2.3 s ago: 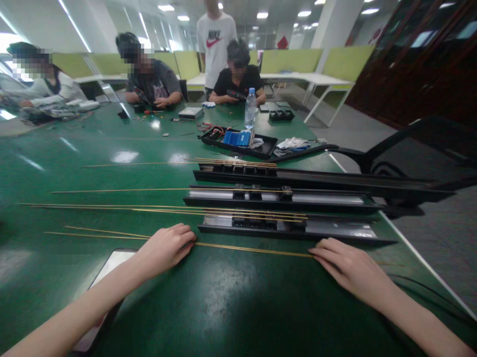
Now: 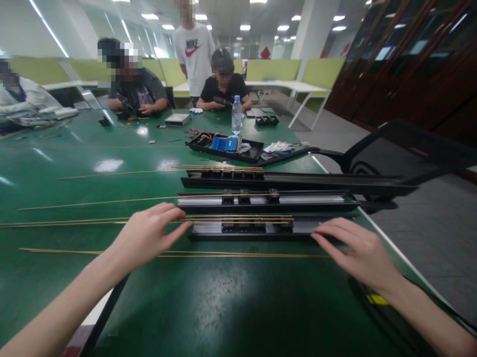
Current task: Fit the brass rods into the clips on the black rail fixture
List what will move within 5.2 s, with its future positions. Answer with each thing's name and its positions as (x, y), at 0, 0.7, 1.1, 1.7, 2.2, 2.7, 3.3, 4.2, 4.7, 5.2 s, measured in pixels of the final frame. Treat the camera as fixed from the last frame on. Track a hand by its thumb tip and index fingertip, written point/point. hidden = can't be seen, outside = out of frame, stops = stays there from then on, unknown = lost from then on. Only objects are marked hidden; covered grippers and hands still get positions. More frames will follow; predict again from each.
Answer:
single long brass rod: (153, 198) (158, 198) (165, 195) stops
left hand: (189, 224)/(184, 222) (244, 196)/(242, 192) stops
right hand: (319, 238)/(315, 235) (284, 194)/(282, 195) (281, 194)/(280, 194) (280, 193)/(279, 195) (282, 193)/(281, 196) (285, 196)/(281, 195) (289, 195)/(285, 195) (279, 194)/(280, 195) stops

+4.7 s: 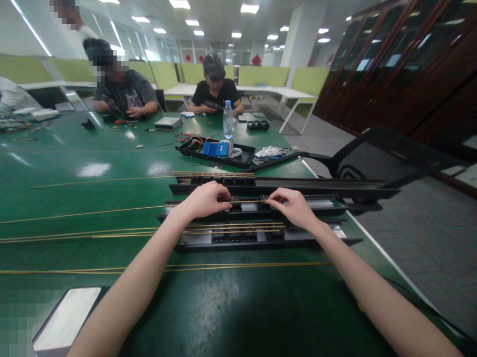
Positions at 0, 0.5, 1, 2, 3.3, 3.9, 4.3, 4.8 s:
right hand: (268, 201)/(270, 203) (269, 201)/(270, 203) (269, 201)/(270, 203) (272, 201)/(272, 203) (278, 200)/(277, 203) (291, 197)/(290, 200) (278, 199)/(273, 197) (267, 202)/(269, 203)

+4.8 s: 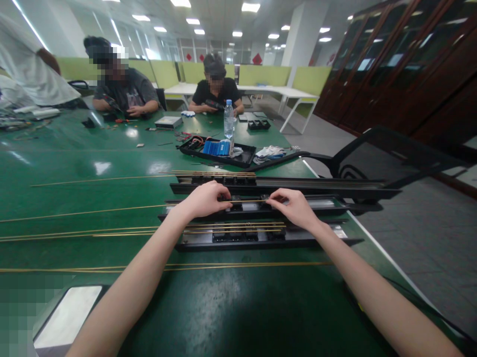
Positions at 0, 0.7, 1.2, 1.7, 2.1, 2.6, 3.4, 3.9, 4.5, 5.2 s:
right hand: (268, 201)/(270, 203) (270, 200)/(271, 202) (273, 200)/(272, 202) (277, 200)/(278, 202) (281, 201)/(282, 204) (289, 197)/(291, 203) (268, 201)/(270, 201) stops

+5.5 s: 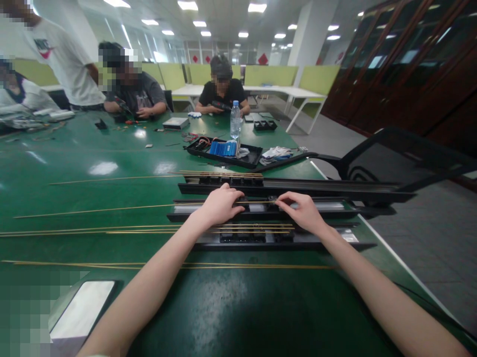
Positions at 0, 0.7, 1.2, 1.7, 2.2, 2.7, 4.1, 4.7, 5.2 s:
right hand: (277, 203)/(277, 204) (277, 202)/(278, 205) (278, 201)/(278, 204) (281, 203)/(281, 205) (284, 202)/(285, 205) (287, 202)/(289, 205) (283, 201)/(283, 203) (277, 202)/(280, 208) (279, 202)/(280, 207)

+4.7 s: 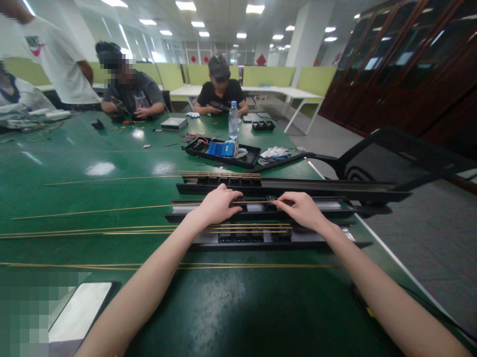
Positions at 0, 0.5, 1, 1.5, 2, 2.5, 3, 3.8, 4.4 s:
right hand: (275, 202)/(277, 208) (276, 202)/(278, 207) (281, 202)/(284, 208) (288, 202)/(291, 208) (292, 202)/(293, 208) (302, 201)/(297, 202) (286, 198)/(283, 200) (275, 202)/(278, 207) (275, 202)/(277, 206)

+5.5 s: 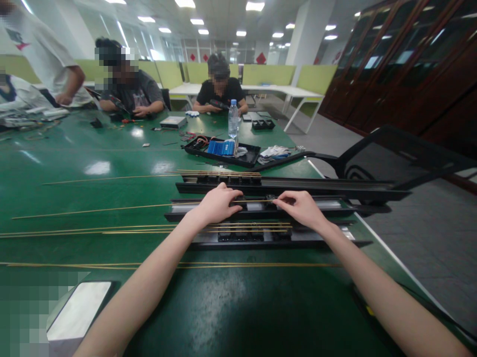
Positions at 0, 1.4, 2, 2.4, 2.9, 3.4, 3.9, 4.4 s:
right hand: (274, 201)/(277, 206) (276, 201)/(280, 206) (278, 201)/(281, 206) (283, 202)/(284, 206) (291, 201)/(292, 207) (298, 195)/(300, 200) (278, 200)/(279, 204) (276, 200)/(278, 206)

